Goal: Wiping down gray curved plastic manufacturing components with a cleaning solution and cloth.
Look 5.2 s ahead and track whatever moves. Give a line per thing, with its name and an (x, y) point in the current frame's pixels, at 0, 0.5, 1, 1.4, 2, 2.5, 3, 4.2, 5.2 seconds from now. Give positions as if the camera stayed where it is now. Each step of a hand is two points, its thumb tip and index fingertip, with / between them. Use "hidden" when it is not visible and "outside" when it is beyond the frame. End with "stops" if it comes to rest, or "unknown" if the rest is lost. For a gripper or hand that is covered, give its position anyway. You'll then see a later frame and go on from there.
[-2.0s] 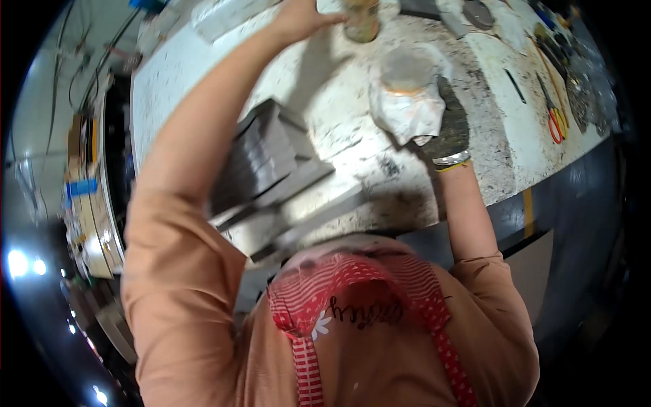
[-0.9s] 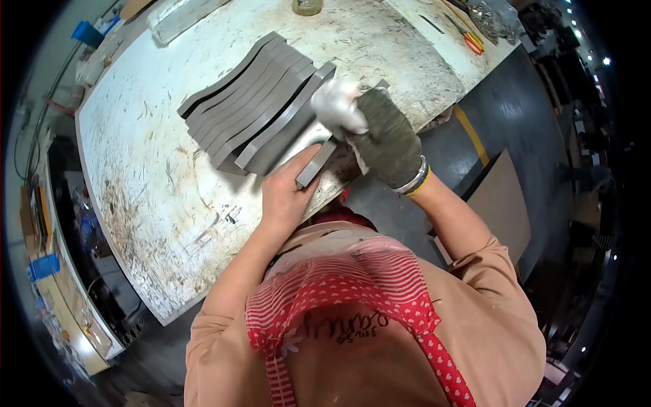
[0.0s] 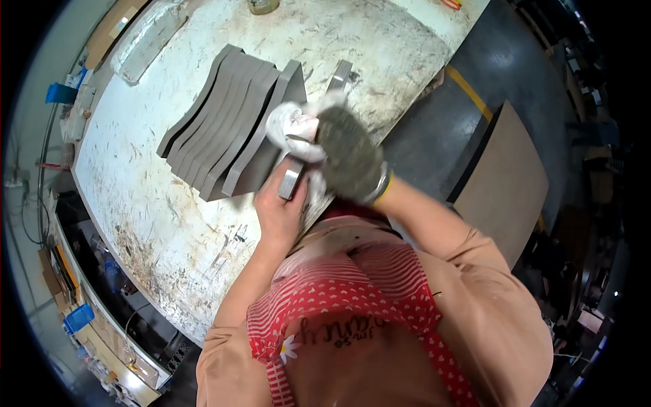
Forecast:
stained white cloth: (295, 130) (315, 89) (314, 139) (306, 87) (403, 118) (374, 103) (290, 108) (296, 133) (323, 132)
gray curved plastic panel: (297, 168) (311, 144) (322, 177) (313, 143) (305, 132) (311, 143) (301, 170) (320, 106) (297, 193)
left hand: (305, 180)/(293, 159) (309, 179)/(298, 151) (314, 190)/(313, 158) (312, 176)/(304, 148) (297, 185)/(283, 162) (302, 193)/(290, 165) (305, 186)/(291, 168) (308, 173)/(295, 154) (299, 210)/(288, 186)
right hand: (311, 155)/(292, 133) (333, 111)/(314, 80) (323, 175)/(301, 137) (330, 119)/(300, 93) (430, 100)/(436, 66) (369, 130)/(371, 101) (308, 154)/(289, 120) (304, 168)/(281, 137) (317, 180)/(305, 136)

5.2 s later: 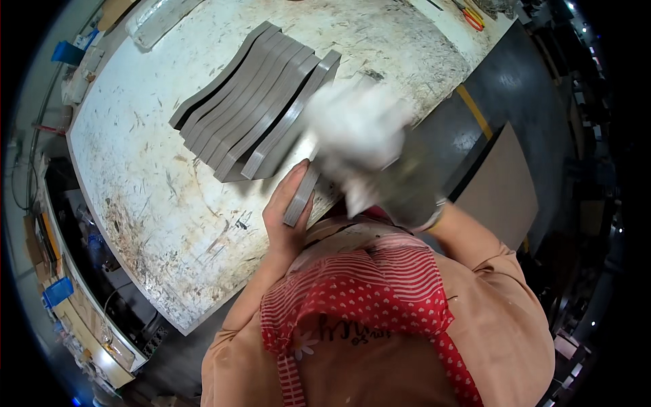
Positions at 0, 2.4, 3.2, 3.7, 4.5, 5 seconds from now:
stained white cloth: (356, 127) outside (350, 77) (364, 105) (332, 176) (296, 16)
gray curved plastic panel: (307, 185) (309, 217) (305, 140) (307, 160) (291, 185) (292, 142)
gray curved plastic panel: (290, 117) (290, 117) (285, 118) (297, 149) (280, 177) (282, 134)
left hand: (306, 202)/(300, 177) (283, 249)/(267, 229) (294, 183)/(260, 191) (285, 203)/(249, 192) (284, 205)/(255, 186) (283, 192)/(250, 185)
right hand: (342, 175)/(339, 129) outside (344, 73)/(334, 67) (366, 109)/(353, 102) (353, 165)/(336, 176) outside

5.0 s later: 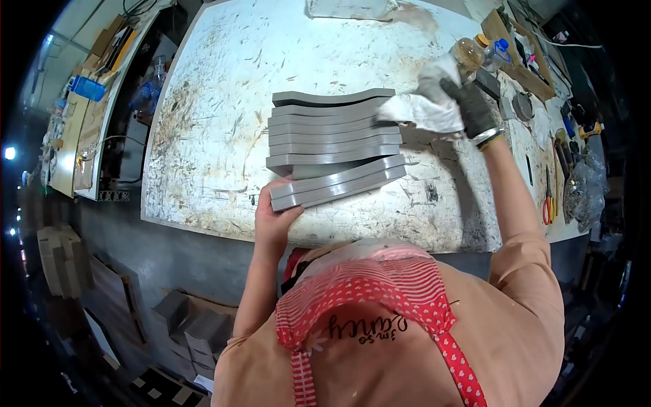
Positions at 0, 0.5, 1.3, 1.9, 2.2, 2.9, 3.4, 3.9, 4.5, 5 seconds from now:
stained white cloth: (429, 102) (357, 94) (370, 97) (371, 95) (371, 96) (373, 97) (286, 128) (287, 133) (382, 104) (293, 137)
gray curved plastic panel: (339, 189) (337, 189) (331, 200) (330, 203) (336, 221) (312, 196) stops
gray curved plastic panel: (338, 179) (335, 180) (329, 189) (329, 190) (333, 210) (308, 185) stops
gray curved plastic panel: (334, 159) (334, 159) (334, 159) (333, 175) (332, 197) (295, 168) stops
gray curved plastic panel: (334, 148) (334, 148) (334, 148) (334, 148) (334, 148) (338, 159) hidden hidden (323, 156) hidden
stack of gray curved plastic panels: (333, 119) (333, 119) (333, 126) (333, 124) (339, 126) (326, 123) (349, 120) (327, 119) (312, 125) (317, 109)
left hand: (302, 211)/(287, 184) (294, 210)/(272, 191) (304, 220)/(289, 178) (306, 210)/(294, 174) (303, 239)/(299, 198) (310, 173)/(280, 102) (299, 145)/(304, 122) (305, 175)/(286, 107) (315, 172)/(288, 105) (312, 172)/(290, 108)
right hand: (442, 85)/(439, 79) (374, 109)/(362, 99) (380, 114)/(377, 106) (382, 118)/(377, 105) (387, 117)/(382, 101) (380, 110)/(383, 98) (282, 185)/(259, 167) (295, 181)/(274, 166) (382, 129)/(383, 115) (294, 180)/(282, 149)

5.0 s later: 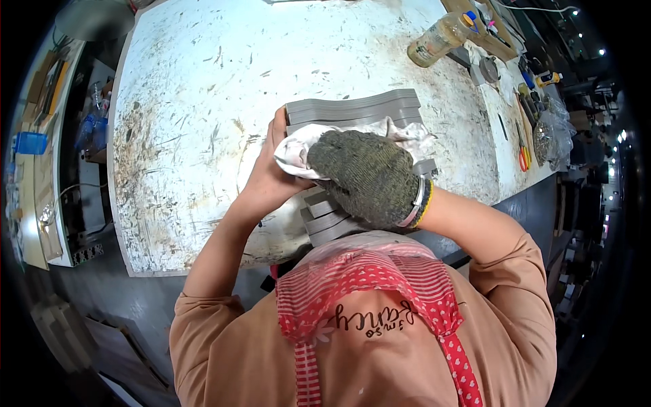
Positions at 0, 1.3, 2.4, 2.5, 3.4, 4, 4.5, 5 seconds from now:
stained white cloth: (307, 146) (358, 141) (364, 98) (346, 109) (306, 131) (345, 105) (355, 136) (374, 121)
gray curved plastic panel: hidden (314, 166) (340, 155) (320, 160) stops
stack of gray curved plastic panels: (351, 114) (336, 123) (337, 123) (329, 127) (351, 105) (322, 130) (328, 125) (329, 125)
left hand: (325, 177)/(280, 109) (330, 175)/(282, 106) (330, 174)/(281, 107) (329, 175)/(282, 107) (321, 176)/(295, 114) (326, 173)/(279, 104) stops
right hand: (319, 194)/(298, 163) (376, 163)/(353, 149) (367, 146)/(352, 124) (357, 156)/(337, 133) (306, 188)/(287, 171) (351, 144)/(336, 121) (381, 161)/(367, 145) (386, 163)/(373, 160)

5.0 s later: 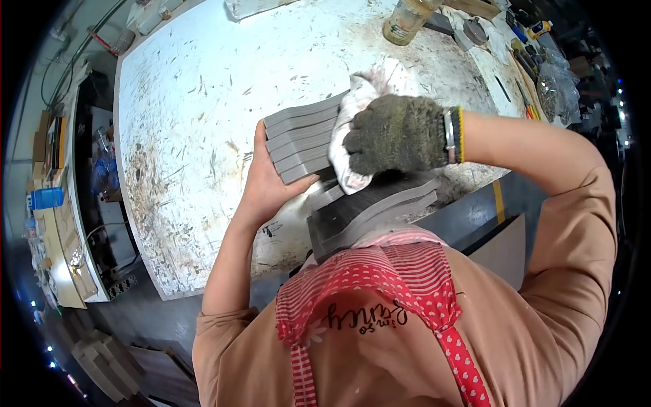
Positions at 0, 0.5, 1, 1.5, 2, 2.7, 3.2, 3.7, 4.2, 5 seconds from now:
stained white cloth: (356, 117) (369, 104) (414, 93) (421, 96) (420, 98) (425, 125) (316, 127) (315, 125) (327, 119) (308, 138)
gray curved plastic panel: (328, 197) (328, 197) (328, 197) (368, 184) (372, 203) stops
gray curved plastic panel: (307, 169) (302, 174) (347, 159) (351, 161) (354, 160) (370, 183) stops
stack of gray curved plastic panels: (313, 130) (311, 134) (336, 131) (341, 133) (341, 132) (343, 130) (299, 126) (302, 120) (290, 122) (333, 108)
left hand: (310, 180)/(259, 120) (316, 185)/(257, 123) (300, 183)/(257, 124) (298, 180)/(274, 122) (292, 169)/(273, 128) (322, 193)/(268, 123) (323, 174)/(281, 113) (311, 176)/(279, 126) (298, 167)/(271, 124) (311, 178)/(277, 118)
right hand: (375, 157)/(363, 156) (365, 163)/(354, 161) (403, 90)/(401, 92) (414, 115)/(416, 103) (414, 117)/(418, 105) (424, 150)/(422, 135) (334, 190)/(310, 170) (323, 189)/(305, 178) (325, 189)/(298, 176) (331, 169)/(311, 167)

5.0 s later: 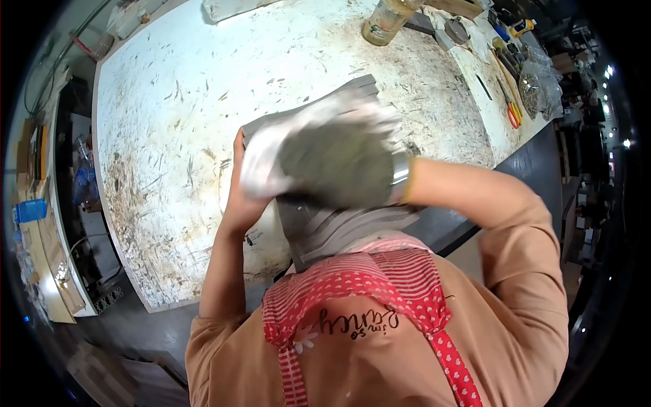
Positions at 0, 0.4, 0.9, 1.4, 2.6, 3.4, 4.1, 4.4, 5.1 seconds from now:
stained white cloth: (285, 142) (414, 80) (424, 110) (419, 106) (410, 92) (395, 97) (412, 91) (404, 101) (275, 136)
orange-capped bottle of yellowish solution: (390, 19) (390, 19) (390, 19) (390, 19) (381, 11) (359, 34) (367, 8) (375, 10) (375, 10)
stack of gray curved plastic panels: (310, 110) (314, 130) (312, 137) (310, 137) (310, 137) (310, 137) (310, 137) (310, 137) (358, 112)
left hand: (290, 183)/(253, 123) (291, 176)/(246, 125) (287, 197)/(238, 115) (242, 148)/(194, 77) (398, 19)/outside (348, 50)/(383, 32) (373, 9)/outside (343, 12)/outside (296, 181)/(264, 130)
right hand: (309, 173)/(289, 172) (417, 107)/(414, 99) (444, 97)/(434, 79) (453, 87)/(423, 77) (415, 89)/(411, 69) (423, 93)/(414, 78) (440, 109)/(423, 83) (445, 97)/(420, 86) (304, 194)/(283, 193)

